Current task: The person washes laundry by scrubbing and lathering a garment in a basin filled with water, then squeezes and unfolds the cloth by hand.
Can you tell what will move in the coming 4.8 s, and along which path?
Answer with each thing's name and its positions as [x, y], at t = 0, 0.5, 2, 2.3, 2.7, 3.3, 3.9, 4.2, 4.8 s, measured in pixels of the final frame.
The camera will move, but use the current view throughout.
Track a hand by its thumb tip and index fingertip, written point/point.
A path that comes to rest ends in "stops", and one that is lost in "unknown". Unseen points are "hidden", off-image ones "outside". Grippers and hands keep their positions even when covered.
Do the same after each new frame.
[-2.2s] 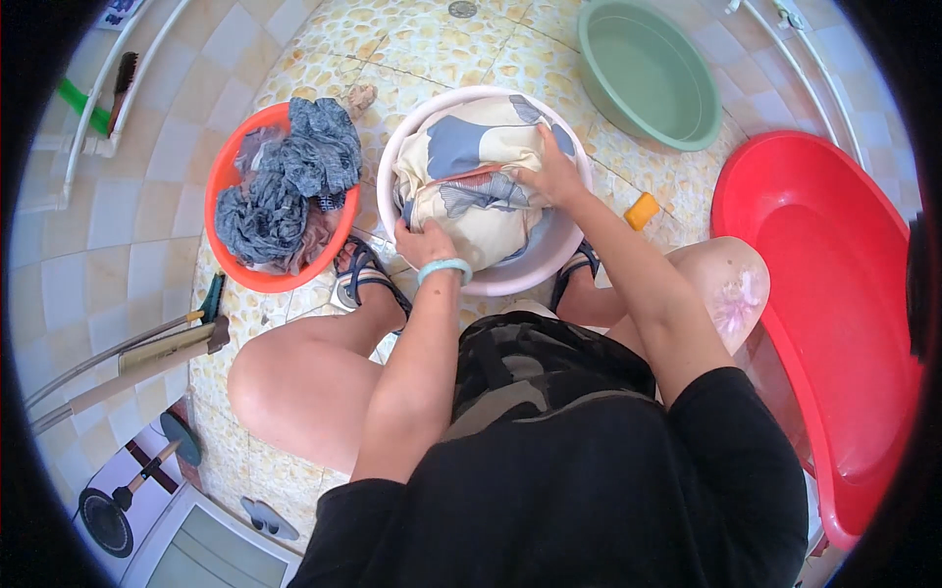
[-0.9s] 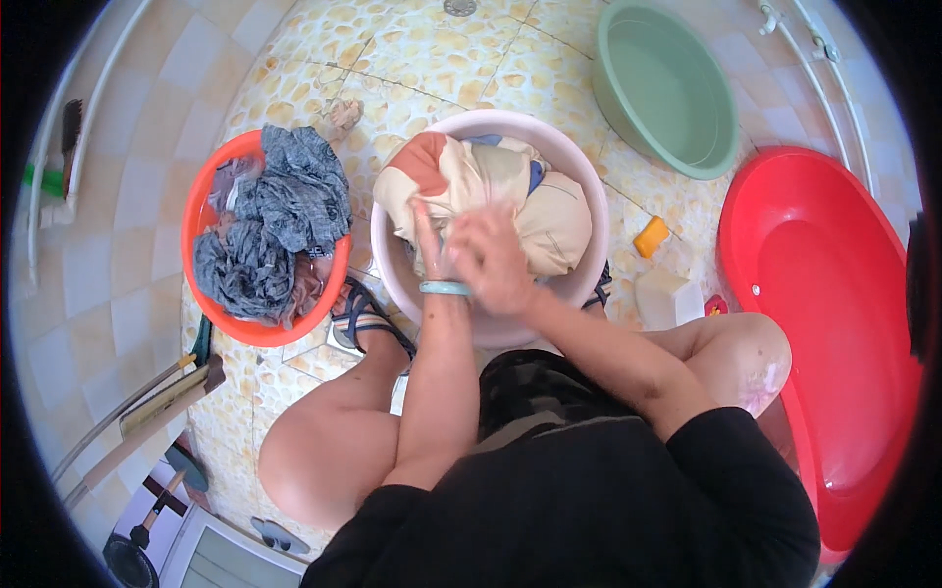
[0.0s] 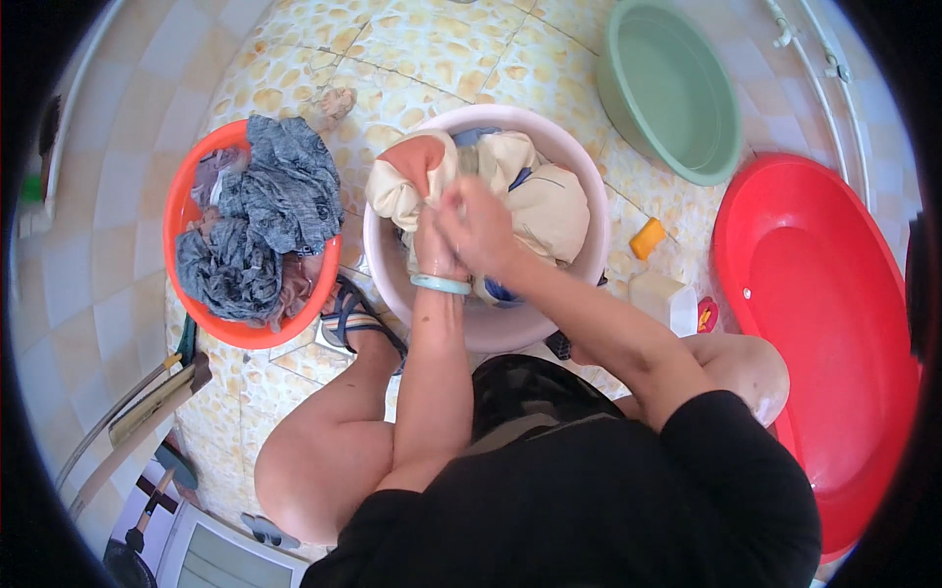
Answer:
cream patterned cloth: [493, 198] [483, 203] [461, 209] [470, 203] [481, 210] [495, 198] [494, 199] [491, 196] [485, 202]
left hand: [434, 198]/[454, 188] [417, 212]/[431, 207] [510, 198]/[511, 192] [564, 224]/[556, 202] [429, 204]/[488, 176] [446, 200]/[469, 191] [448, 209]/[465, 201] [455, 214]/[471, 217] [468, 214]/[486, 217]
right hand: [450, 195]/[458, 200] [425, 256]/[429, 249] [466, 155]/[462, 129] [496, 163]/[486, 133] [501, 298]/[487, 239] [477, 232]/[469, 210] [448, 237]/[452, 230] [457, 239]/[458, 232] [470, 240]/[475, 233]

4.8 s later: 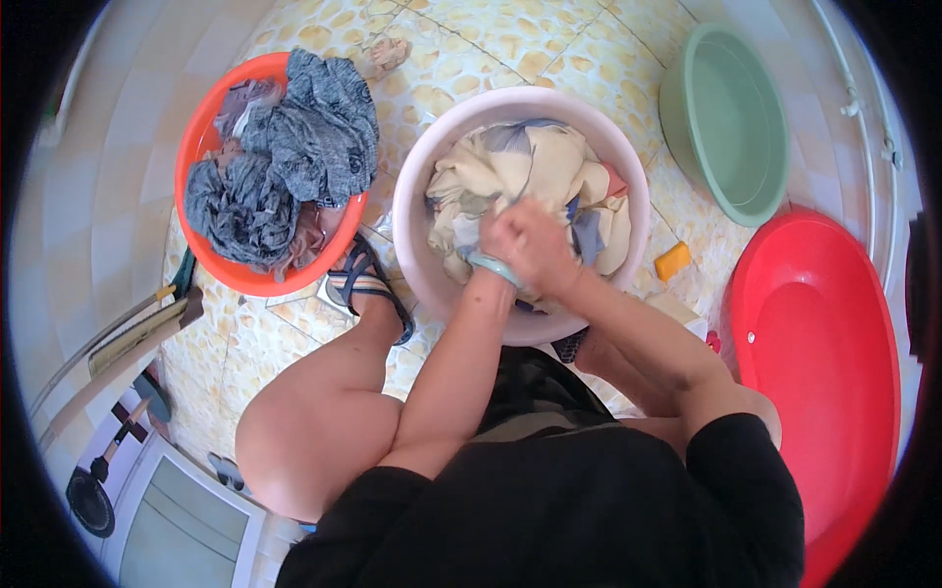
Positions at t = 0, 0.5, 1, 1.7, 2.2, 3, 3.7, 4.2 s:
cream patterned cloth: [527, 188] [534, 207] [550, 285] [553, 211] [548, 212] [560, 200] [545, 213] [567, 228]
left hand: [505, 196]/[523, 203] [642, 220]/[632, 223] [786, 368]/[797, 334] [642, 272]/[644, 252] [628, 286]/[622, 285] [593, 251]/[585, 255] [584, 263]/[585, 258] [512, 204]/[535, 183]
right hand: [506, 224]/[512, 218] [629, 150]/[625, 162] [852, 337]/[797, 210] [500, 180]/[496, 165] [536, 151]/[542, 140] [639, 175]/[632, 168] [511, 131]/[512, 127] [691, 179]/[673, 166]

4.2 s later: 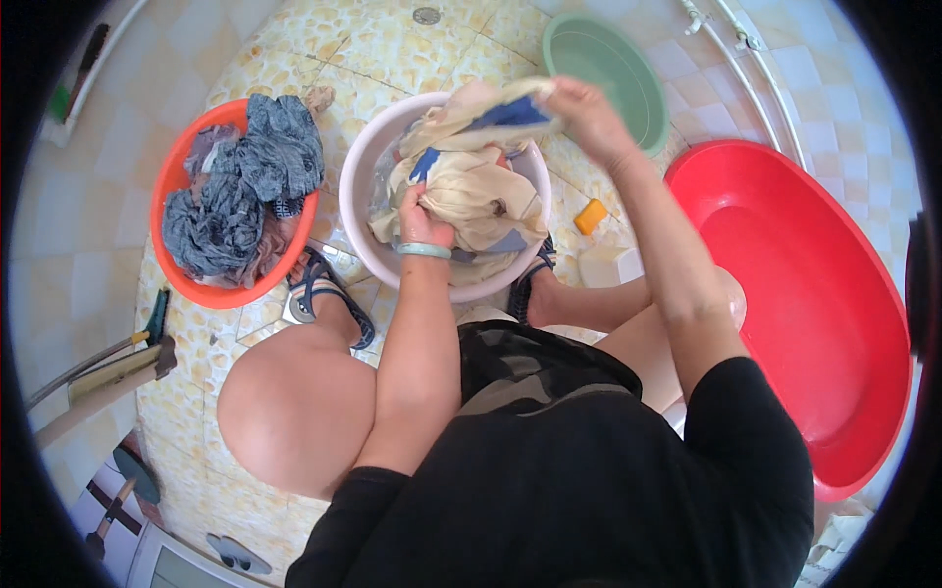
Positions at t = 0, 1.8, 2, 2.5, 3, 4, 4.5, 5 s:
cream patterned cloth: [468, 179] [437, 186] [435, 183] [449, 183] [439, 182] [471, 182] [439, 194] [434, 202]
left hand: [424, 182]/[438, 166] [392, 213]/[384, 208] [371, 207]/[384, 210] [369, 189]/[378, 172] [351, 188]/[355, 175] [431, 195]/[432, 185] [380, 210]/[387, 217] [374, 219]/[385, 223]
right hand: [535, 99]/[522, 99] [473, 228]/[480, 201] [466, 236]/[468, 204] [511, 137]/[502, 135] [482, 210]/[489, 185] [528, 127]/[513, 117] [469, 138]/[460, 123] [452, 178]/[448, 146]

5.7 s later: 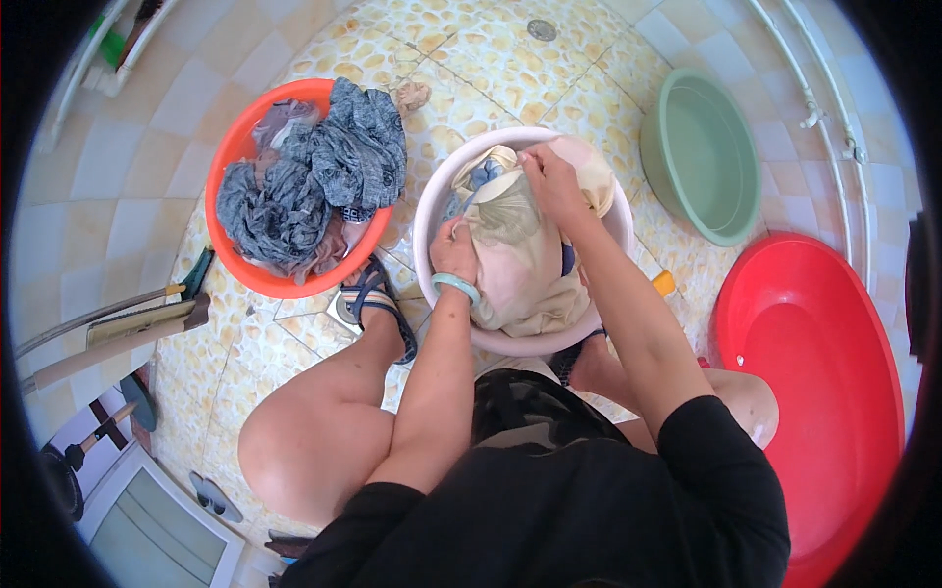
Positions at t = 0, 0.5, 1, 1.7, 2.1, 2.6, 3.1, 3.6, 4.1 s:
cream patterned cloth: [518, 238] [521, 237] [532, 241] [525, 235] [523, 234] [527, 235] [525, 236] [527, 230] [547, 213]
left hand: [462, 222]/[463, 217] [447, 217]/[450, 217] [456, 173]/[466, 175] [454, 226]/[455, 201] [449, 235]/[449, 213] [482, 217]/[483, 209] [489, 245]/[484, 224] [471, 203]/[488, 199] [492, 203]/[508, 204]
right hand: [521, 162]/[524, 160] [521, 168]/[517, 171] [586, 193]/[575, 204] [572, 246]/[565, 244] [566, 211]/[557, 214] [559, 222]/[552, 201] [564, 199]/[552, 199] [542, 213]/[533, 199] [510, 218]/[511, 221]

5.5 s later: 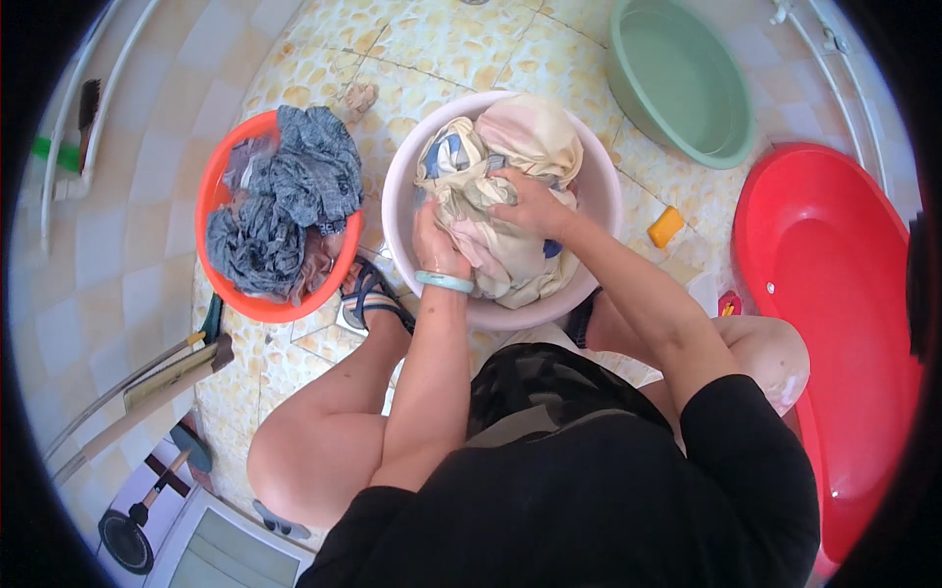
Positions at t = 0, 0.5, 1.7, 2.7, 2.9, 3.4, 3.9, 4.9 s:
cream patterned cloth: [497, 198] [497, 211] [508, 261] [516, 234] [513, 242] [515, 244] [510, 243] [509, 271]
left hand: [433, 200]/[442, 183] [457, 172]/[448, 166] [463, 205]/[451, 213] [436, 169]/[453, 171] [464, 170]/[481, 170] [460, 179]/[473, 174] [445, 173]/[461, 169] [472, 203]/[472, 192]
right hand: [489, 201]/[490, 172] [507, 156]/[513, 147] [486, 178]/[503, 180] [447, 205]/[448, 193] [460, 183]/[468, 183] [471, 161]/[476, 167] [492, 149]/[496, 156] [506, 188]/[507, 187]

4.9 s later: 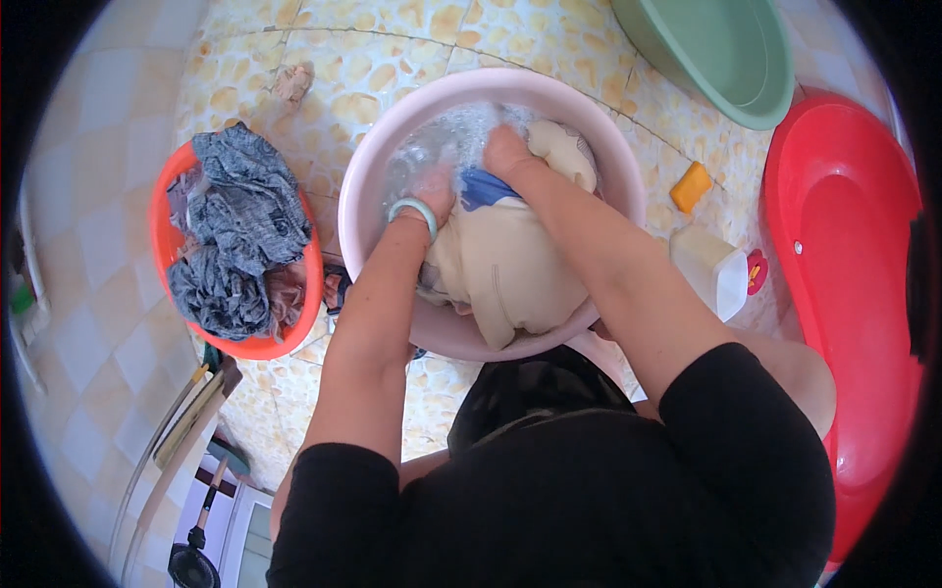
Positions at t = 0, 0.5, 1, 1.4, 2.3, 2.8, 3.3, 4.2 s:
cream patterned cloth: [503, 250] [493, 243] [494, 217] [478, 220] [490, 212] [484, 210] [476, 196] [476, 206]
left hand: [448, 179]/[448, 163] [461, 207]/[446, 189] [462, 222]/[461, 213] [438, 185]/[430, 185] [468, 216]/[468, 221] [450, 188]/[453, 177] [477, 262]/[472, 227] [462, 199]/[448, 178]
right hand: [489, 148]/[491, 146] [514, 219]/[512, 197] [494, 207]/[486, 199] [457, 156]/[457, 143] [498, 223]/[497, 199] [497, 156]/[488, 165] [501, 245]/[493, 220] [506, 156]/[479, 158]

